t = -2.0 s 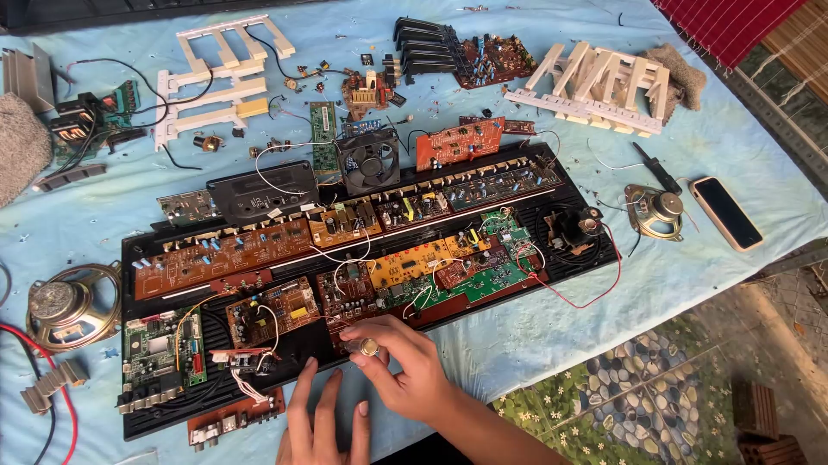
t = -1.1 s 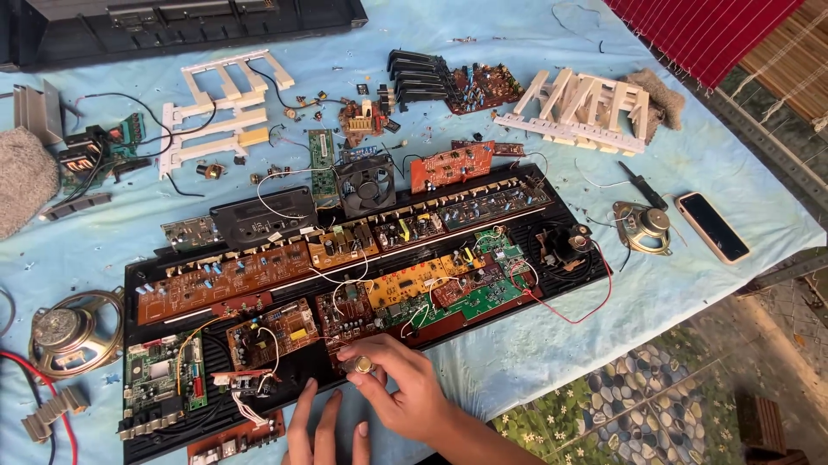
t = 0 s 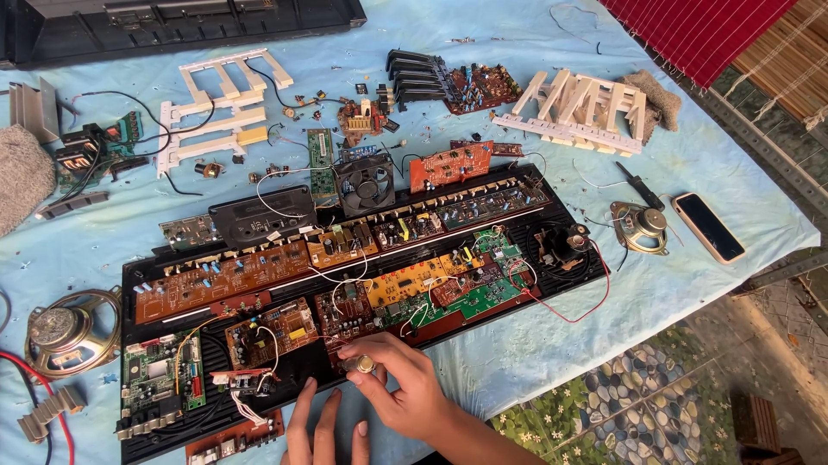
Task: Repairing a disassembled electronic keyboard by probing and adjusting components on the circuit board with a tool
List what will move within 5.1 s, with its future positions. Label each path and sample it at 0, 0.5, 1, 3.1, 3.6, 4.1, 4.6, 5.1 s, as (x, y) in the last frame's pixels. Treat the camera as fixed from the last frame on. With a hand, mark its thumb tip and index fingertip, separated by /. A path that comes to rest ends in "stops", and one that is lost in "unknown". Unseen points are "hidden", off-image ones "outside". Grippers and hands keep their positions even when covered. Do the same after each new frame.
clear tester screwdriver with brass cap: (357, 364) (359, 365) (359, 367) hidden hidden (379, 377) (391, 378) (530, 281)
right hand: (356, 371)/(345, 356) (357, 373)/(348, 355) (357, 375)/(348, 358) (398, 381)/(377, 358) (369, 372)/(368, 362) (372, 386)/(372, 366) (382, 390)/(386, 366) (517, 291)/(557, 264)

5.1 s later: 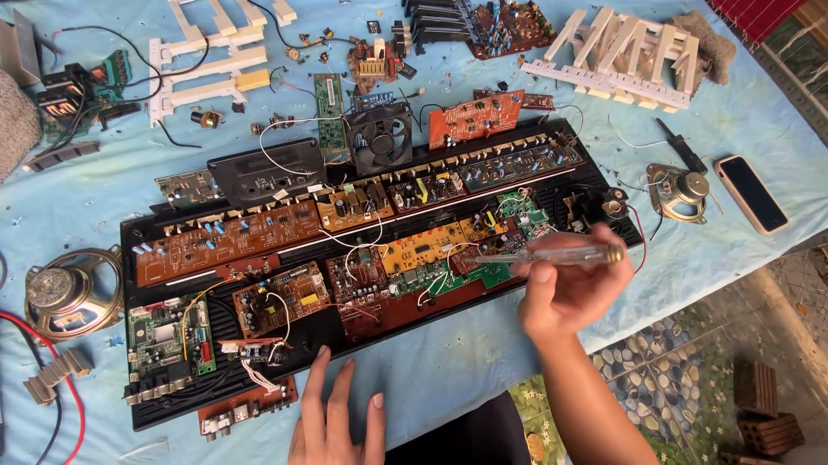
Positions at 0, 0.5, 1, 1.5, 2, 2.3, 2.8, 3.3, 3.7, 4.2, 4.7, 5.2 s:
clear tester screwdriver with brass cap: (559, 256) (543, 251) (563, 245) (526, 252) (524, 256) (515, 265) (516, 268) (521, 270) (518, 268) (520, 268) stops
right hand: (543, 266)/(592, 237) (539, 261)/(602, 233) (566, 253)/(619, 228) (528, 256)/(552, 233) (528, 257)/(546, 232) (521, 269)/(535, 248) (521, 267)/(531, 246) (522, 269)/(542, 253) (516, 268)/(537, 252) (522, 267)/(544, 252) (516, 269)/(540, 256) (505, 271)/(529, 263)

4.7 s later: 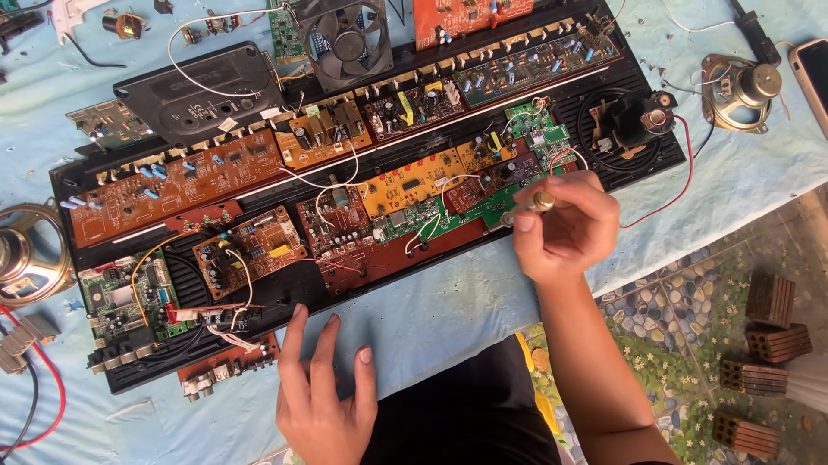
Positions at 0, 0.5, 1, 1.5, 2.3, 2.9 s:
right hand: (522, 208)/(555, 189) (509, 212)/(541, 198) (510, 215)/(538, 204) (524, 215)/(519, 196) (516, 220)/(511, 206) (522, 222)/(506, 219)

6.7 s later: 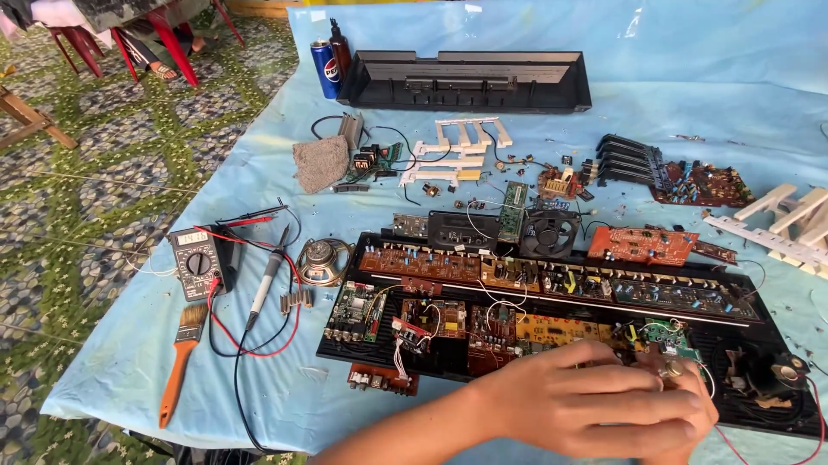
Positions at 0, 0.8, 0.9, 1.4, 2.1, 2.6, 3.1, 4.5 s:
clear tester screwdriver with brass cap: hidden (668, 385) (670, 380) (649, 377) (627, 381) (637, 382) (642, 390) (637, 395)
left hand: (665, 437)/(680, 430) (585, 395)/(588, 379) (584, 387)/(586, 362) (590, 408)/(582, 369) (587, 440)/(571, 422) stops

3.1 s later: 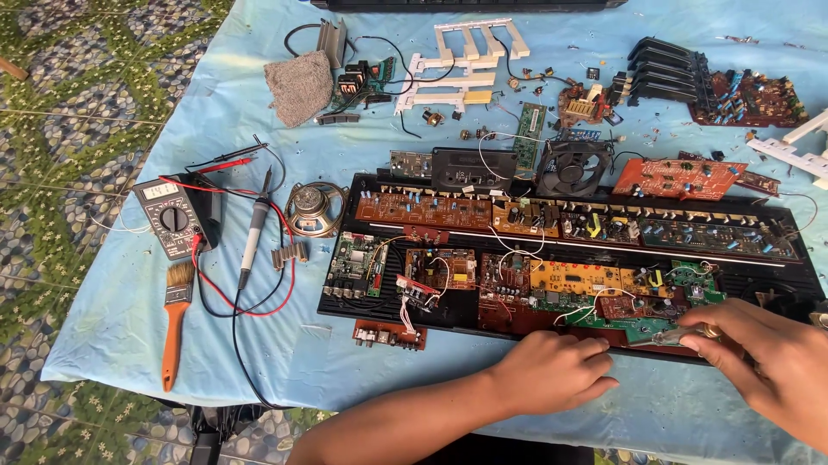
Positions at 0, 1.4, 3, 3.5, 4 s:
clear tester screwdriver with brass cap: (675, 336) (668, 340) outside hidden hidden
right hand: (691, 345)/(680, 322) (678, 352)/(688, 334) outside outside outside

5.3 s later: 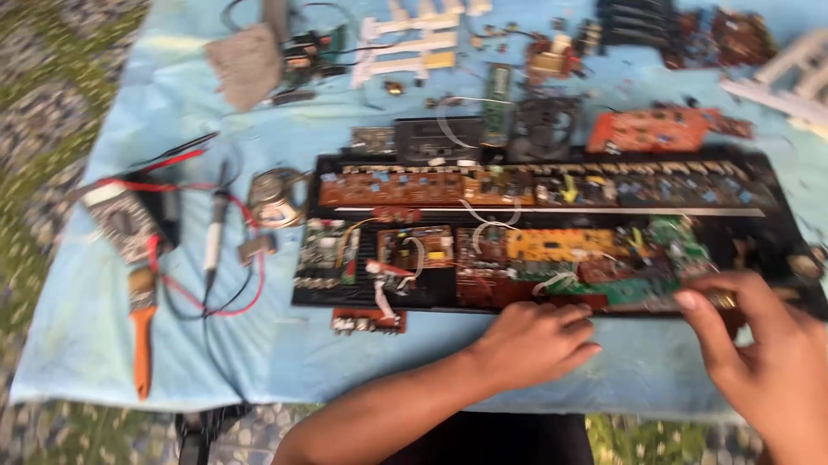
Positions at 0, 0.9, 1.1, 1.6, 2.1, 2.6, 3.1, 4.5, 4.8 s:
clear tester screwdriver with brass cap: (692, 298) (672, 295) (667, 297) (638, 299) (628, 303) hidden hidden hidden (636, 310)
right hand: (687, 295)/(697, 289) (676, 287)/(690, 289) (675, 284)/(690, 289) (647, 310)/(659, 294) (637, 304)/(669, 292) (695, 325)/(644, 315) (679, 319)/(645, 318) (706, 326)/(663, 319) (695, 328)/(666, 312)

